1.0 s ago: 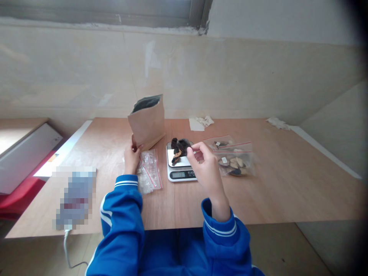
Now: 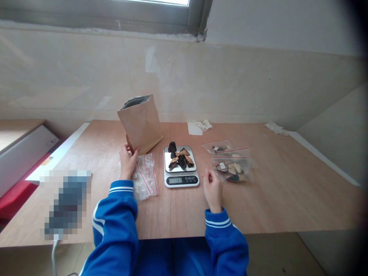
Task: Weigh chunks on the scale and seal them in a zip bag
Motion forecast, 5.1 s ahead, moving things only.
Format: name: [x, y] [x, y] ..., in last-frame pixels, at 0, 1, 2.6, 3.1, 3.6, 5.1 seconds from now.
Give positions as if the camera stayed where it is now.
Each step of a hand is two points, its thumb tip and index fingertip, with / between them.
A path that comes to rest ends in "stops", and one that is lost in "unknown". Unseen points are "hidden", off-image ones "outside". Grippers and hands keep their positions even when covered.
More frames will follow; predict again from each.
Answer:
brown paper pouch with red label: [141, 125] [141, 126] [158, 150] [159, 150] [155, 147] [140, 126]
flat black oval chunk: [182, 162] [182, 162] hidden hidden hidden [207, 176]
left hand: [139, 149]/[133, 145] [132, 164]/[129, 159] [139, 153]/[140, 147] [138, 152]/[140, 147] [139, 154]/[140, 147] [138, 151]/[135, 147]

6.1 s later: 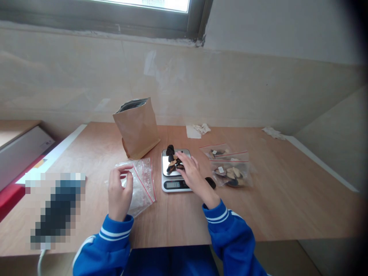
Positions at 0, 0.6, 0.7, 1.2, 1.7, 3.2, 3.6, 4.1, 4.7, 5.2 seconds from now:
brown paper pouch with red label: [137, 129] [137, 129] [137, 129] [137, 129] [137, 129] [153, 154] [153, 155] [151, 151] [136, 129] [135, 130]
left hand: [130, 173]/[131, 169] [132, 169]/[129, 165] [133, 166]/[130, 162] [144, 180]/[137, 173] [137, 155]/[117, 145] [134, 156]/[134, 150] [135, 157]/[134, 150] [135, 157]/[135, 149] [134, 154]/[128, 150] [113, 163]/[116, 162]
right hand: [182, 168]/[176, 155] [200, 173]/[194, 165] [201, 176]/[195, 168] [207, 186]/[203, 179] [206, 178]/[201, 170] unknown

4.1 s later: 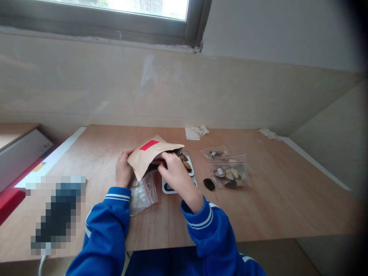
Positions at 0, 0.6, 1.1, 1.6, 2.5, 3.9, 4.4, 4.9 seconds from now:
brown paper pouch with red label: [151, 153] [136, 132] stops
clear zip bag with red seal: [143, 192] [143, 192] [143, 192] [144, 187] [159, 190] [157, 167] [159, 169] [159, 166]
bunch of brown and black chunks: [185, 163] [185, 163] [185, 163] [185, 163] [185, 163] [185, 163] [171, 155] [181, 158]
left hand: [135, 160]/[135, 152] [134, 156]/[128, 152] [115, 165]/[118, 164] [144, 187]/[140, 178] [145, 185]/[145, 177] [144, 168]/[143, 165] [148, 169]/[145, 169] [147, 166]/[144, 168]
right hand: [162, 163]/[152, 160] [190, 157]/[188, 155] [204, 159]/[198, 158] [209, 183]/[202, 184] [172, 185]/[170, 194] [188, 171]/[188, 165] [178, 155]/[175, 152] [164, 175]/[172, 166]

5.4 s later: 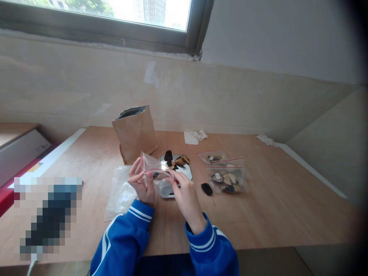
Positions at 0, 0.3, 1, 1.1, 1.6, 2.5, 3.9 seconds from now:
clear zip bag with red seal: [160, 175] [163, 176] [162, 169] [157, 170] [153, 170] [162, 174] [152, 169]
left hand: [151, 175]/[142, 175] [140, 166]/[142, 161] [159, 176]/[150, 157] [155, 173]/[148, 157] [146, 172]/[148, 158] [156, 175]/[150, 159] [143, 170]/[141, 157]
right hand: [169, 177]/[165, 171] [175, 176]/[170, 170] [171, 180]/[165, 170] [166, 182]/[160, 171] [174, 177]/[168, 168] [175, 162]/[174, 153] [173, 167]/[173, 163]

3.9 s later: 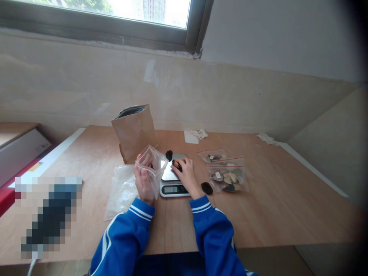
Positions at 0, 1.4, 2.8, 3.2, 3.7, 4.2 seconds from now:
clear zip bag with red seal: [152, 169] [154, 168] [159, 173] [174, 187] [178, 194] [177, 199]
bunch of brown and black chunks: [177, 165] [153, 166] [159, 176] [176, 193] [179, 198] [179, 204]
left hand: [143, 170]/[140, 156] [142, 169]/[141, 157] [151, 180]/[140, 164] [148, 181]/[147, 169] [157, 188]/[161, 184] [156, 189]/[156, 187]
right hand: [173, 166]/[173, 162] [171, 144]/[165, 140] [162, 183]/[171, 165] [193, 182]/[181, 176] [198, 188]/[189, 180] [202, 188]/[196, 188]

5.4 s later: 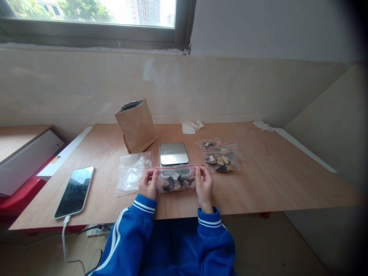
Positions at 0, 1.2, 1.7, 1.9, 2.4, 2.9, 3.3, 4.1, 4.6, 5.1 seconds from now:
left hand: [157, 171]/[158, 172] [160, 172]/[158, 172] [163, 173]/[162, 173] [164, 173]/[163, 172] [165, 174]/[164, 175] [170, 176]/[169, 177] [169, 177]/[168, 177] [172, 179]/[170, 178] stops
right hand: [198, 168]/[195, 169] [193, 170]/[192, 170] [187, 172]/[185, 172] [187, 172]/[185, 172] [188, 172]/[187, 172] [183, 175]/[181, 173] [183, 175]/[181, 173] [178, 178]/[177, 177] [179, 178]/[177, 174] [178, 177]/[178, 177]

